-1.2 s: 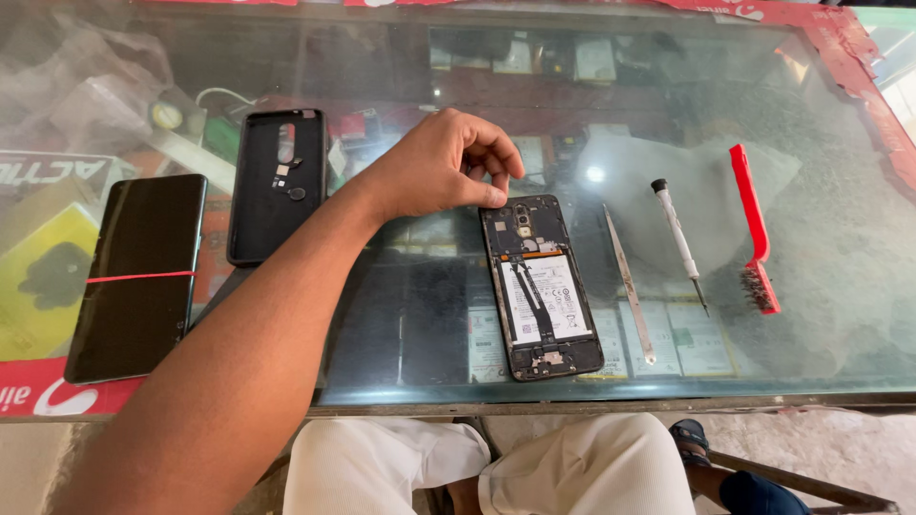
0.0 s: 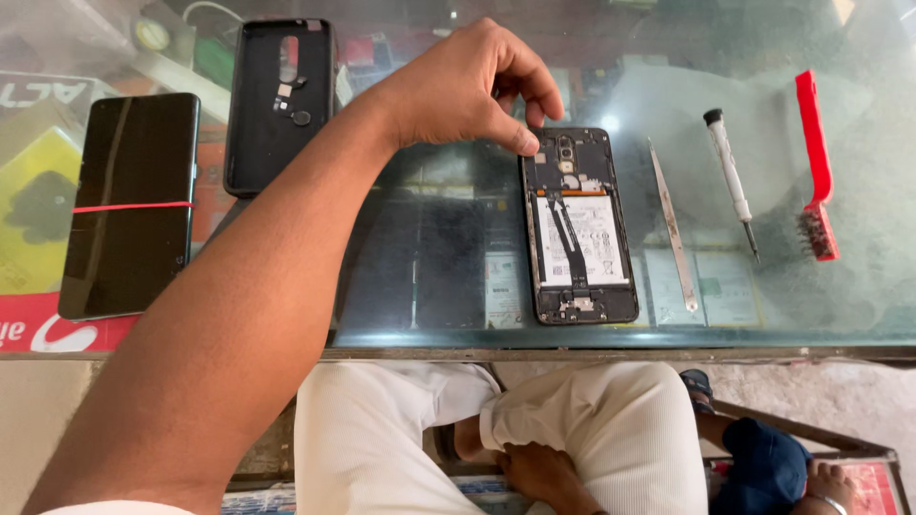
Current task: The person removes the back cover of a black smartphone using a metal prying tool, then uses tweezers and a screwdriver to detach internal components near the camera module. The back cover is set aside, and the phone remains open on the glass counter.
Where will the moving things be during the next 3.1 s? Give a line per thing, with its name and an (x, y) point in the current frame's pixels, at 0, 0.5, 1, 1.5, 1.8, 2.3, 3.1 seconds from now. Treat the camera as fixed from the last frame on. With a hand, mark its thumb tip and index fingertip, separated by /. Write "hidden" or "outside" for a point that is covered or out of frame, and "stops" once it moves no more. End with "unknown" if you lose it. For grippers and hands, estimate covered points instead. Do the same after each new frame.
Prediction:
right hand: (497, 454)/(506, 455) (500, 458)/(516, 473) (500, 459)/(516, 476) (499, 457)/(514, 475) (490, 444)/(489, 437) (615, 360)/(652, 304) (636, 350)/(665, 296)

